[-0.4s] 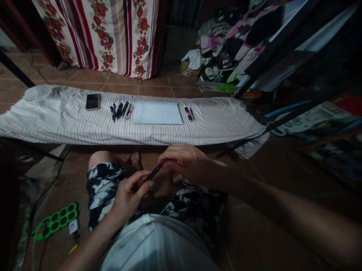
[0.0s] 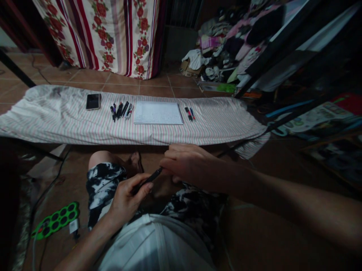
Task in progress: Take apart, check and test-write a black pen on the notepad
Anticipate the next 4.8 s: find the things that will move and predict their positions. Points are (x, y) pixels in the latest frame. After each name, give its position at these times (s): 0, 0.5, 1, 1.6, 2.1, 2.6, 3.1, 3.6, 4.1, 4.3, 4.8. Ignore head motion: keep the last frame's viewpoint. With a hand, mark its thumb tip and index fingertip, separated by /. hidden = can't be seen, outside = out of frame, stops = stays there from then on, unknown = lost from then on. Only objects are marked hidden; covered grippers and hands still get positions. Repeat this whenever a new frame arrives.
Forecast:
black pen: (152, 177) (152, 187) (150, 186) (149, 186) (150, 192) (145, 175) (146, 180) (146, 178) (147, 175) (146, 169) (145, 169)
left hand: (151, 183)/(155, 179) (147, 197)/(153, 187) (142, 195)/(149, 186) (148, 190)/(144, 206) (141, 202)/(147, 191) (144, 184)/(149, 186) (150, 188)/(150, 168) (143, 184)/(150, 162) (147, 181)/(149, 166) (145, 179)/(149, 171) (145, 177)/(149, 174)
right hand: (170, 170)/(170, 173) (163, 186)/(170, 190) (158, 176)/(166, 192) (161, 179)/(164, 182) unknown

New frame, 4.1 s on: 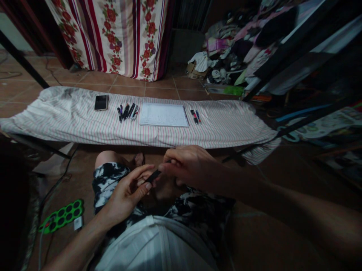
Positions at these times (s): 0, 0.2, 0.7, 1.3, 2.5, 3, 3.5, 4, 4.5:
black pen: (153, 177) (152, 171) (152, 170) (153, 168) (161, 163) stops
left hand: (153, 183)/(155, 167) (152, 180)/(155, 173) (151, 179)/(154, 175) (154, 174)/(160, 180) (162, 167)/(169, 168) stops
right hand: (161, 167)/(164, 167) (160, 171)/(154, 155) (155, 167)/(154, 153) (155, 165)/(147, 163) (166, 155)/(157, 151) (166, 154)/(157, 149) (166, 154)/(155, 149) (163, 156)/(155, 152) (163, 156)/(158, 153)

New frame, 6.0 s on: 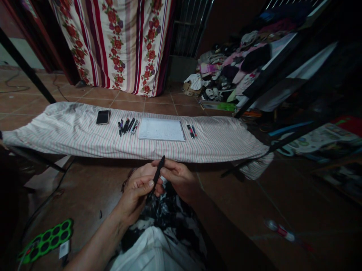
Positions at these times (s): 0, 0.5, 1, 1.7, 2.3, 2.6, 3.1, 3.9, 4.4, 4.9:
black pen: (157, 175) (158, 177) (158, 176) (154, 182) (153, 184) (150, 180) (153, 182) (155, 188) (151, 201) (150, 197)
left hand: (158, 181)/(161, 189) (158, 183)/(161, 190) (157, 184)/(160, 182) (153, 187)/(156, 186) (154, 189)/(156, 193) (151, 187)/(153, 182) (150, 190)/(153, 178) (152, 192)/(158, 188) (144, 206)/(149, 198) (147, 198)/(151, 210)
right hand: (160, 169)/(153, 165) (160, 171)/(153, 165) (153, 184)/(155, 177) (158, 176)/(156, 176) (156, 177)/(155, 183) (157, 175)/(155, 177) (158, 175)/(162, 187) (163, 187)/(159, 187) (159, 195)/(169, 208) (160, 197)/(162, 199)

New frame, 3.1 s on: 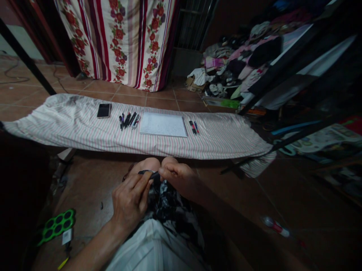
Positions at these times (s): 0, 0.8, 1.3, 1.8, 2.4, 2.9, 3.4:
black pen: (154, 176) (156, 182) (152, 195) (151, 191) (151, 196) (151, 194) (151, 199)
left hand: (151, 185)/(154, 173) (153, 186)/(159, 182) (145, 200)/(150, 192) (148, 192)/(151, 204) (139, 204)/(148, 195) (151, 192)/(145, 212) (146, 204)/(154, 204)
right hand: (159, 170)/(163, 182) (164, 182)/(160, 182) (160, 190)/(170, 203) (161, 191)/(163, 193) (153, 191)/(164, 211) (166, 190)/(168, 195) (161, 201)/(166, 206)

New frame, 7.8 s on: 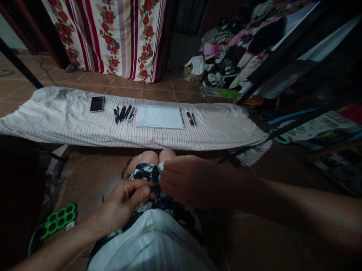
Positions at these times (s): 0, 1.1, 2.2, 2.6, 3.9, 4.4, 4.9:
black pen: (154, 188) (155, 169) (154, 170) (154, 170) (158, 167) stops
left hand: (156, 186)/(148, 204) (155, 182)/(163, 167) (155, 175)/(160, 173) (155, 177)/(159, 175) (162, 175)/(161, 175) stops
right hand: (170, 184)/(174, 190) (158, 162)/(153, 162) (159, 158)/(157, 157) (159, 159)/(157, 157) (161, 163)/(157, 158) (165, 160)/(157, 155) (170, 154)/(161, 152)

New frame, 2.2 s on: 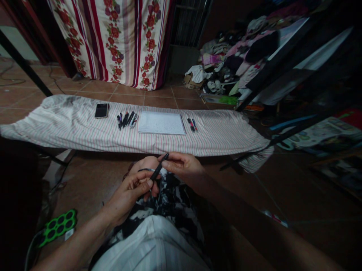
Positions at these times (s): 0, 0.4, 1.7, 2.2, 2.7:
right hand: (161, 163)/(159, 161) (161, 163)/(159, 162) (163, 167)/(159, 163) (167, 164)/(159, 160) (171, 159)/(162, 157)

